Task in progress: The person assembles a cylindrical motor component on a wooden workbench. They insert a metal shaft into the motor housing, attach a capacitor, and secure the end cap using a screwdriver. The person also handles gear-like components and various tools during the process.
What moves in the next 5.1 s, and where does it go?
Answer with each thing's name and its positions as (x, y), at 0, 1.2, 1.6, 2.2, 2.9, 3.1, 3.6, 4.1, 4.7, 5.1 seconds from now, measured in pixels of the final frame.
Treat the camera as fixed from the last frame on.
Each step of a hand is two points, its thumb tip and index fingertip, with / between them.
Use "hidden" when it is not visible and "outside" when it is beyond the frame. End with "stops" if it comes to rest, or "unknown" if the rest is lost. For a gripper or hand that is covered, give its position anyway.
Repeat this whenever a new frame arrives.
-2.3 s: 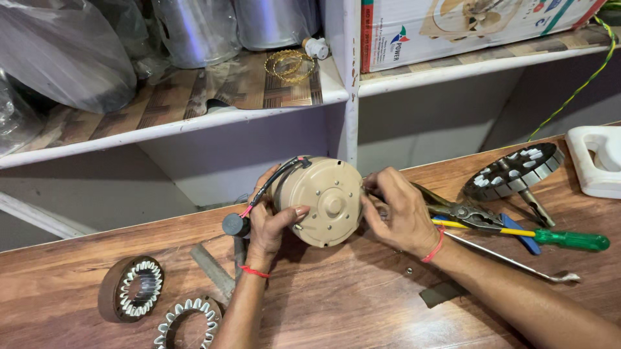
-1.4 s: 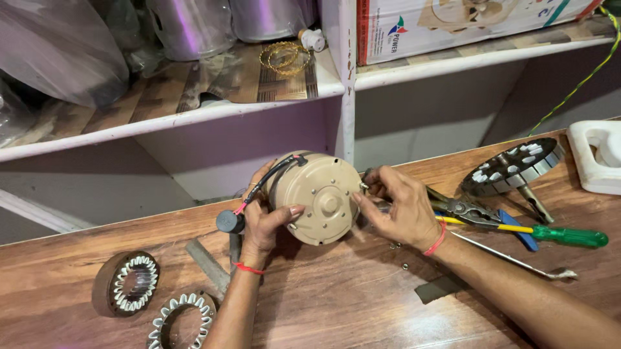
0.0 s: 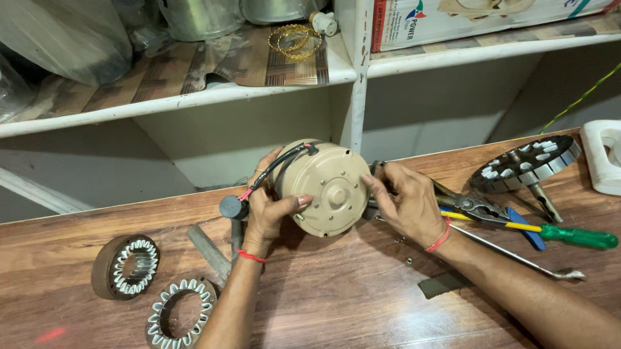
beige motor with wired capacitor: (321, 189) (337, 185) (340, 185) (339, 189) (341, 191) stops
left hand: (305, 199)/(288, 148) (337, 202)/(300, 142) (338, 203)/(305, 142) (339, 209)/(305, 146) (345, 211)/(308, 145) (345, 214)/(310, 147) (345, 216)/(311, 147) (345, 218)/(311, 147) stops
right hand: (366, 180)/(383, 183) (387, 189)/(391, 181) (381, 193)/(392, 190) (389, 194)/(394, 192) (402, 184)/(400, 196) (404, 178)/(397, 199) (418, 173)/(401, 193) (410, 176)/(395, 197) (391, 204)/(392, 205) (390, 204)/(403, 216)

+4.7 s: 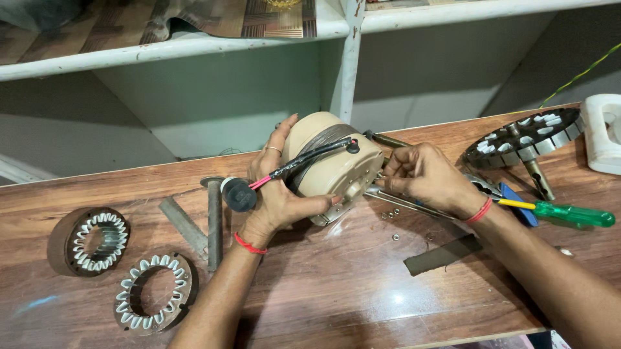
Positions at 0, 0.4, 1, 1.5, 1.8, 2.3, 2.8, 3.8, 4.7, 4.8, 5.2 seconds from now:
left hand: (332, 196)/(295, 116) (332, 197)/(295, 115) (333, 196)/(295, 116) (339, 202)/(294, 114) (343, 198)/(292, 116) (344, 198)/(303, 117) stops
right hand: (383, 181)/(384, 182) (381, 182)/(395, 195) (378, 185)/(389, 189) (380, 186)/(384, 191) (382, 185)/(385, 189) (388, 190)/(396, 201) (410, 198)/(397, 191) (397, 181)/(397, 194) (415, 208)/(408, 205) (423, 228)/(412, 222) (434, 246)/(429, 227)

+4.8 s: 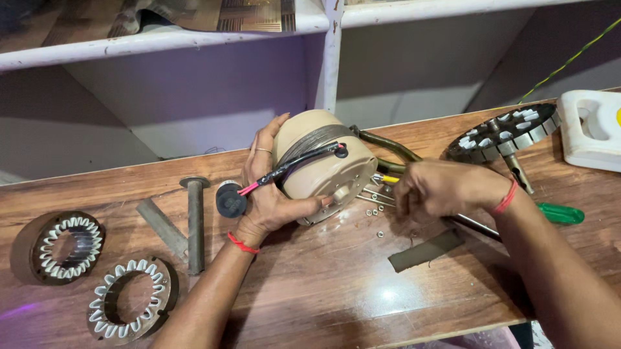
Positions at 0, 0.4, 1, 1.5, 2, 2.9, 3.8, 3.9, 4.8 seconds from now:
small steel nut: (413, 234) (415, 234) (394, 207) (376, 183) (374, 183) hidden hidden hidden hidden
right hand: (409, 225)/(399, 219) (420, 242)/(416, 224) (423, 239)/(416, 230) (385, 188)/(391, 180) (394, 193)/(389, 184) (378, 197)/(378, 182) (392, 209)/(374, 198) (386, 209)/(376, 199) (395, 192)/(391, 184)

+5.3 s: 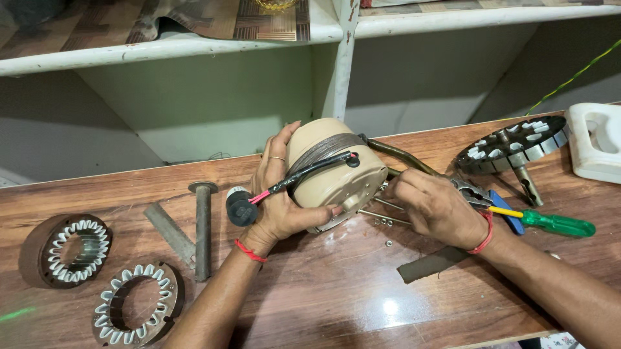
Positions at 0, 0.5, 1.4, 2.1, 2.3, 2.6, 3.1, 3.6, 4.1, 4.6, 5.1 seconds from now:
beige motor with wired capacitor: (335, 173) (334, 172) (334, 172) (333, 174) (332, 177) (326, 179) (326, 178) (324, 180) (323, 186) (321, 192) (318, 192)
left hand: (335, 209)/(299, 122) (335, 208)/(300, 122) (335, 208)/(299, 122) (322, 229)/(299, 122) (305, 217)/(293, 127) (286, 177)/(274, 114) (272, 165)/(295, 127) (284, 183)/(289, 191) (354, 120)/(308, 116) (338, 135)/(331, 152) (323, 133)/(322, 153)
right hand: (412, 204)/(399, 196) (388, 207)/(393, 200) (387, 203)/(398, 200) (387, 203)/(410, 204) (386, 203)/(409, 204) (387, 204)/(407, 204) (387, 206)/(407, 205) (388, 195)/(396, 189) stops

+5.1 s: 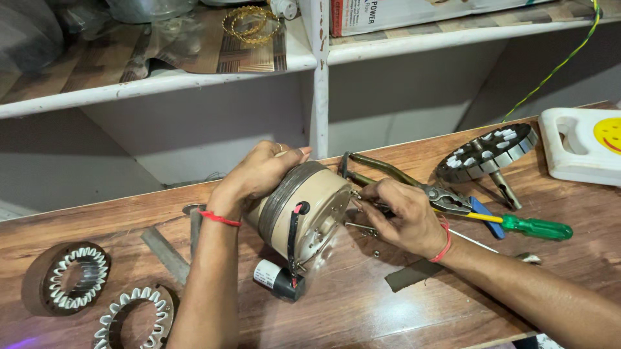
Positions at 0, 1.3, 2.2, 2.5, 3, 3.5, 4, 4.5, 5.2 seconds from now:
left hand: (302, 154)/(303, 173) (300, 154)/(305, 169) (299, 156)/(302, 172) (298, 155)/(301, 172) (298, 156)/(302, 170) (298, 155)/(300, 171) (304, 152)/(303, 168) (300, 153)/(299, 170) (310, 191)/(276, 130)
right hand: (364, 207)/(373, 200) (364, 213)/(377, 203) (362, 213)/(372, 203) (365, 214)/(364, 196) (364, 218)/(370, 205) (355, 206)/(364, 193) (357, 203)/(367, 202) (356, 195)/(369, 201) (380, 274)/(368, 259)

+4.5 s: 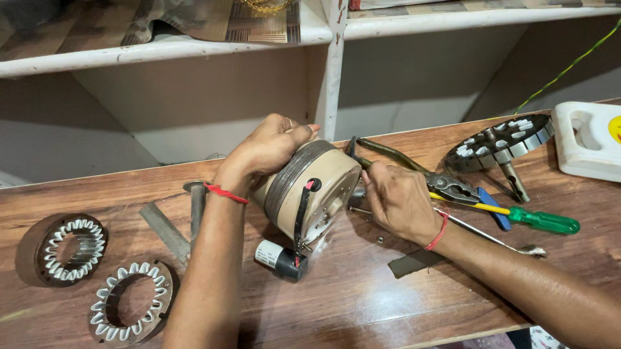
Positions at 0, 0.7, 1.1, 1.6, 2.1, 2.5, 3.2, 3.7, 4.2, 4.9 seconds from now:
beige motor with wired capacitor: (310, 190) (313, 182) (311, 180) (309, 177) (305, 173) (306, 172) stops
small steel nut: (380, 239) (381, 240) (379, 241) (366, 232) (352, 219) stops
left hand: (309, 131)/(307, 150) (320, 169)/(287, 105) (322, 214)/(283, 119) (342, 196)/(273, 145) (352, 186)/(253, 137) (352, 183)/(259, 135) (348, 187)/(263, 134) (350, 187)/(262, 135) (353, 193)/(261, 131) (353, 193)/(262, 132)
right hand: (365, 177)/(378, 183) (387, 257)/(375, 242) (386, 257)/(385, 244) (370, 240)/(376, 231) (363, 226)/(366, 216) (358, 224)/(363, 216) (363, 234)/(356, 221) (361, 230)/(359, 220) (358, 226)/(356, 213) (353, 231)/(357, 216)

